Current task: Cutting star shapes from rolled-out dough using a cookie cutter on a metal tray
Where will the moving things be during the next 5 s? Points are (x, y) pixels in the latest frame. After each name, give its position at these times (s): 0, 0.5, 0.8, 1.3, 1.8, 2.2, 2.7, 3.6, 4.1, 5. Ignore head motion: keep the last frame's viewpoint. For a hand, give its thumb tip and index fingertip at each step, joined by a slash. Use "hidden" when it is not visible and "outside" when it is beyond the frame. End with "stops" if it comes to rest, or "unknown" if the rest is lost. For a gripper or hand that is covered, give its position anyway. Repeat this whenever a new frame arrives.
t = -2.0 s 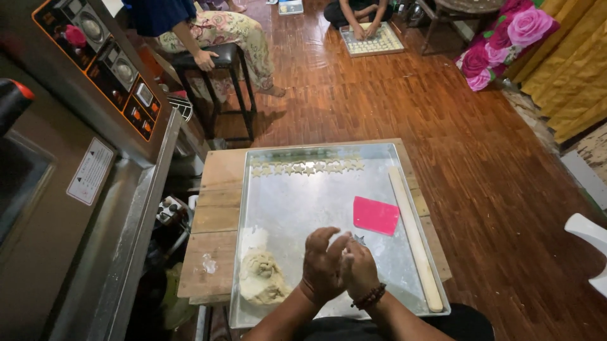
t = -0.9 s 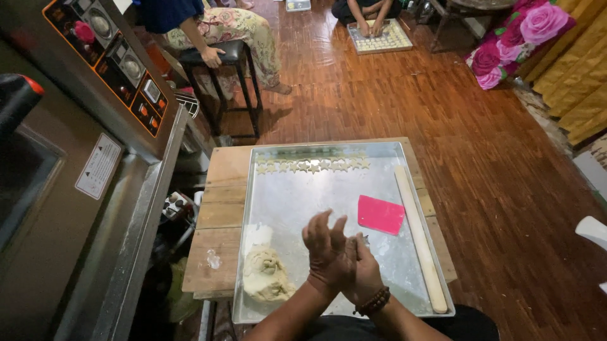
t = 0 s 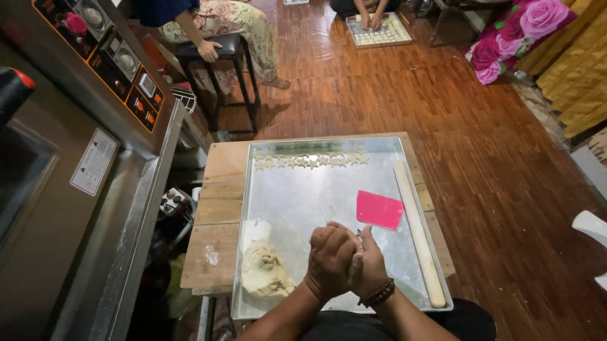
left hand: (359, 254)/(354, 251) (358, 253)/(344, 255) (364, 226)/(323, 223) (343, 229)/(333, 210) (365, 256)/(360, 248) (362, 243)/(343, 245) (352, 230)/(338, 210) (354, 245)/(347, 244) (365, 254)/(358, 264) (334, 228)/(330, 220)
right hand: (369, 224)/(331, 224) (365, 224)/(318, 226) (361, 225)/(321, 225) (346, 231)/(332, 239) (368, 220)/(343, 239) (366, 223)/(325, 222) (352, 236)/(331, 236) (364, 224)/(327, 221) (363, 224)/(324, 224) (336, 247)/(332, 258)

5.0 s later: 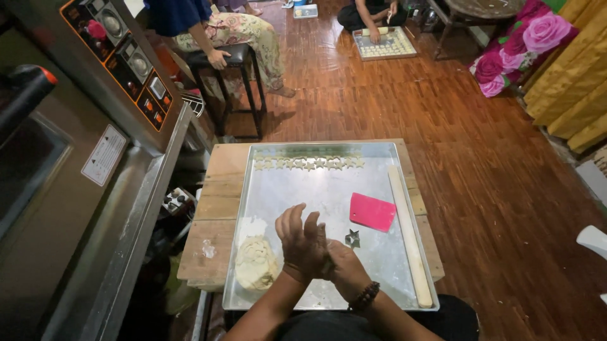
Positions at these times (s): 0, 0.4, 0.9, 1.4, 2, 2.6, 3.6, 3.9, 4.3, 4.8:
small piece of dough: hidden (326, 253) (333, 249) hidden hidden (331, 249) hidden hidden (330, 238) hidden
left hand: (320, 224)/(316, 216) (331, 249)/(327, 239) (337, 248)/(332, 243) (345, 239)/(324, 251) (334, 234)/(319, 219) (332, 251)/(331, 238) (333, 238)/(326, 221) (325, 231)/(316, 214) (332, 245)/(332, 231) (321, 233)/(315, 245)
right hand: (323, 244)/(319, 254) (324, 247)/(318, 237) (338, 219)/(309, 236) (342, 223)/(302, 230) (327, 239)/(313, 247) (333, 236)/(329, 232) (332, 224)/(303, 226) (323, 236)/(320, 252) (327, 245)/(325, 235) (339, 224)/(308, 237)

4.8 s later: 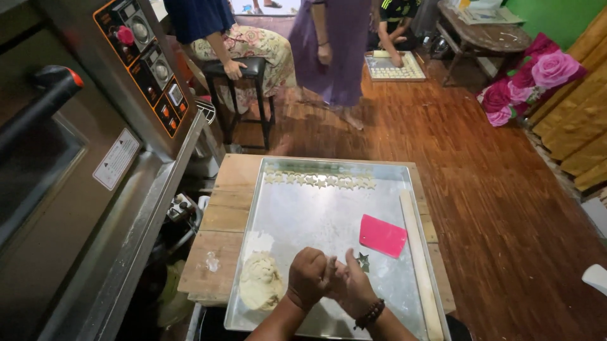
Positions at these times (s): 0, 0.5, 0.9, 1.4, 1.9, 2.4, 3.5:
metal star cookie cutter: (362, 261) (366, 262) (376, 255) stops
left hand: (333, 258)/(325, 269) (340, 260)/(326, 276) (349, 266)/(349, 249) (341, 261)/(336, 238) (344, 267)/(339, 266) (349, 269)/(345, 282) (352, 271)/(352, 262)
right hand: (351, 249)/(317, 259) (376, 242)/(361, 248) (349, 246)/(317, 249) (342, 255)/(332, 263) (361, 245)/(326, 244) (348, 249)/(314, 250) (357, 246)/(342, 259)

